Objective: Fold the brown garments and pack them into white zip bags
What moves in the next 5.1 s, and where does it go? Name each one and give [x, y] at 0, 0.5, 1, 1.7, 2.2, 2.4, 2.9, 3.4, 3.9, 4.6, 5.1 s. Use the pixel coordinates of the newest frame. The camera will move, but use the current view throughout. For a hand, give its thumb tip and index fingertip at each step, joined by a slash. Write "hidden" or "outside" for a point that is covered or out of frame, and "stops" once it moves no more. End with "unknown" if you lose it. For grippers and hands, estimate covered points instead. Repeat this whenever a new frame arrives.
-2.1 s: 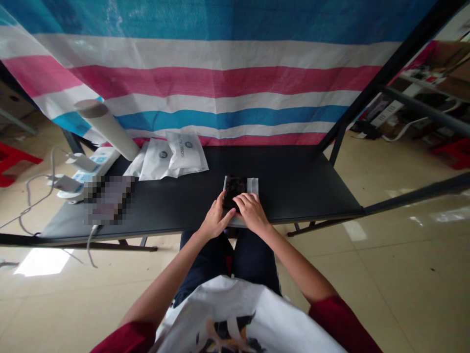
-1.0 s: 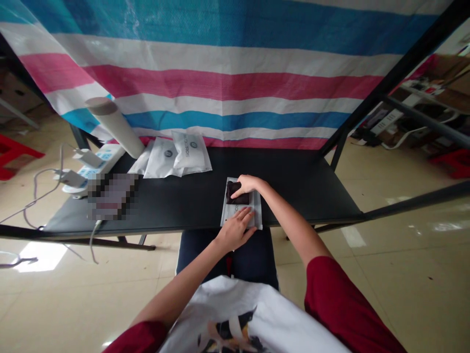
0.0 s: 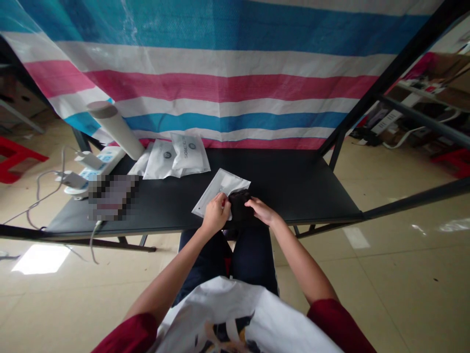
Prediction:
white zip bag with logo: [220, 197] [220, 204] [224, 203] [224, 203] [226, 209] stops
left hand: [228, 201]/[228, 206] [235, 208]/[236, 213] [242, 210]/[239, 211] [242, 221]/[244, 222] [243, 230]/[245, 233] [243, 232]/[244, 234] [231, 236]/[234, 231] [225, 236]/[230, 228] [220, 237]/[225, 226] stops
right hand: [243, 201]/[239, 202] [235, 193]/[239, 200] [232, 194]/[232, 198] [241, 210]/[250, 211] [237, 182]/[242, 185] [237, 183]/[241, 186] [236, 184]/[240, 187] [236, 185]/[239, 189] [236, 185]/[239, 189] [236, 184]/[238, 186] [237, 184]/[236, 185]

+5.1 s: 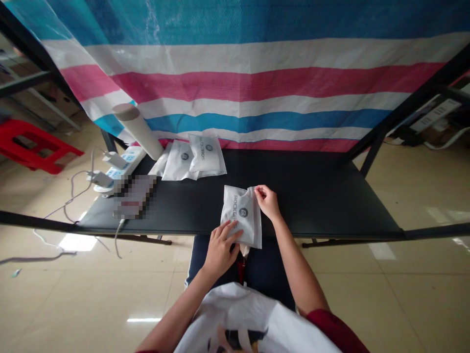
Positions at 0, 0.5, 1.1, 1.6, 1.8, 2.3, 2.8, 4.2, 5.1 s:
white zip bag with logo: [242, 216] [242, 216] [242, 215] [242, 214] [242, 214] [215, 218] [174, 207] stops
white zip bag with logo: [207, 155] [207, 155] [207, 155] [207, 155] [207, 155] [207, 155] [207, 155] [250, 222] [248, 215]
left hand: [237, 243]/[244, 233] [236, 243]/[244, 234] [236, 244]/[244, 234] [238, 242]/[244, 233] [237, 243]/[245, 233] [199, 241]/[213, 233] [160, 230]/[168, 215] [262, 188]/[258, 177] [253, 186]/[254, 186]
right hand: [255, 190]/[254, 191] [255, 191]/[253, 190] [255, 191]/[252, 191] [256, 190]/[255, 189] [258, 200]/[256, 197] [259, 207]/[257, 206] [258, 207]/[256, 206] [266, 196]/[267, 192] [262, 204]/[260, 210]

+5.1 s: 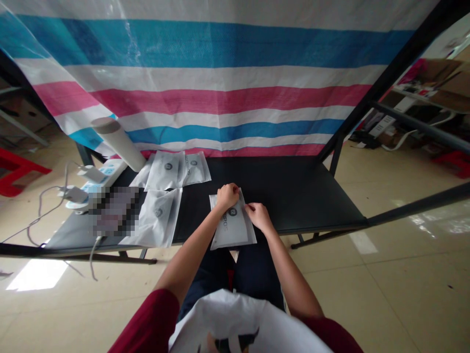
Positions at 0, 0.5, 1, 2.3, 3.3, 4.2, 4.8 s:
left hand: [237, 190]/[238, 190] [241, 191]/[238, 183] [237, 213]/[229, 194] [219, 215]/[209, 199] [220, 209]/[217, 204] [218, 224]/[208, 208] unknown
right hand: [245, 206]/[244, 213] [251, 227]/[249, 222] [243, 204]/[238, 206] [261, 200]/[261, 206] [279, 196]/[267, 200] [248, 215]/[255, 201] [249, 211]/[254, 200]

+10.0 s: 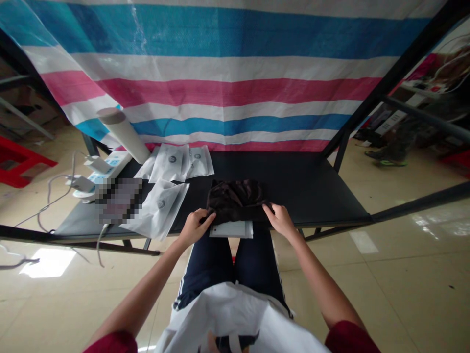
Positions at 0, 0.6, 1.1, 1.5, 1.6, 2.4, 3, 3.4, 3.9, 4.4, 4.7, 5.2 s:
left hand: [214, 215]/[208, 225] [215, 201]/[207, 194] [210, 206]/[213, 207] [205, 209]/[211, 212] [203, 211]/[211, 214] [218, 206]/[213, 200] [242, 242]/[238, 230] [225, 243]/[242, 231] [231, 209]/[225, 197] [230, 206]/[224, 193] [223, 202]/[221, 194] [230, 210]/[229, 204]
right hand: [263, 206]/[261, 211] [257, 197]/[263, 184] [261, 200]/[258, 199] [266, 205]/[261, 208] [268, 209]/[261, 212] [264, 201]/[263, 197] [233, 186]/[231, 183] [233, 186]/[233, 183] [255, 186]/[254, 183] [234, 218]/[228, 207] [233, 201]/[229, 194] [234, 190]/[235, 186]

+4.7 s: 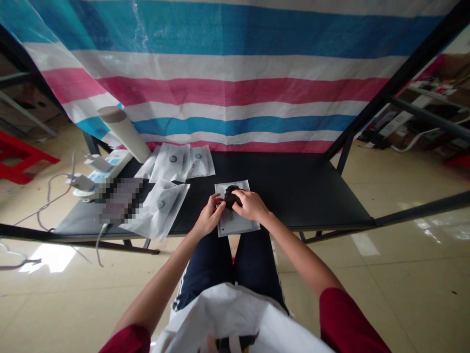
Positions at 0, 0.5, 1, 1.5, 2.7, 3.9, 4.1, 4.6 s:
dark brown garment: [232, 197] [234, 196] [239, 201] [264, 198] [246, 206] hidden hidden hidden
left hand: [224, 203]/[221, 195] [230, 212]/[230, 205] [254, 229]/[249, 225] [250, 217]/[243, 218] [238, 206]/[236, 214] [242, 214]/[235, 209] [242, 220]/[237, 209] [240, 227]/[239, 220]
right hand: [233, 203]/[229, 195] [234, 191]/[235, 187] [239, 204]/[241, 201] [270, 194]/[262, 193] [246, 197]/[246, 198] [238, 206]/[236, 204] [241, 206]/[236, 203] [243, 215]/[246, 213]

